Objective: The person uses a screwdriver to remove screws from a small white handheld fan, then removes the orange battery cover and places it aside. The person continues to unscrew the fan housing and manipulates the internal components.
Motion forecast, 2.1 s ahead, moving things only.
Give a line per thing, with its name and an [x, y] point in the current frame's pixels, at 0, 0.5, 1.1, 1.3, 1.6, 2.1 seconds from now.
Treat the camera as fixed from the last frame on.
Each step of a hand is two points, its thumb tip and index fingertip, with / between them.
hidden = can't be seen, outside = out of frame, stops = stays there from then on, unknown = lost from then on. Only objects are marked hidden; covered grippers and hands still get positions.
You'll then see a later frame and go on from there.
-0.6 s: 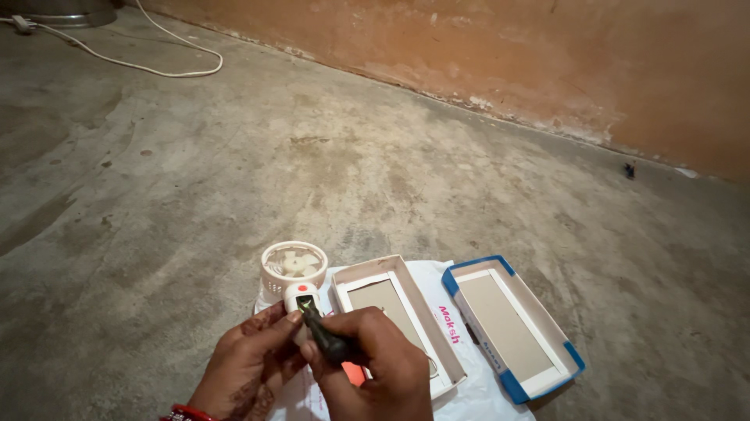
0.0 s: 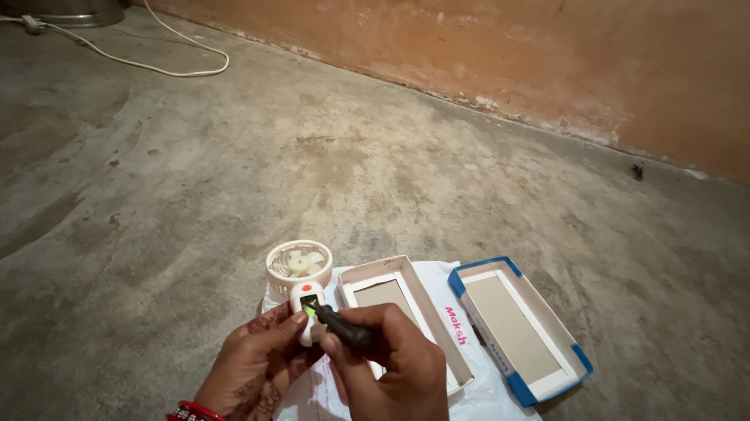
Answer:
right hand: [328, 339]/[343, 319] [323, 346]/[323, 317] [323, 335]/[331, 310] [330, 336]/[338, 309] [339, 331]/[348, 302] [335, 334]/[358, 312]

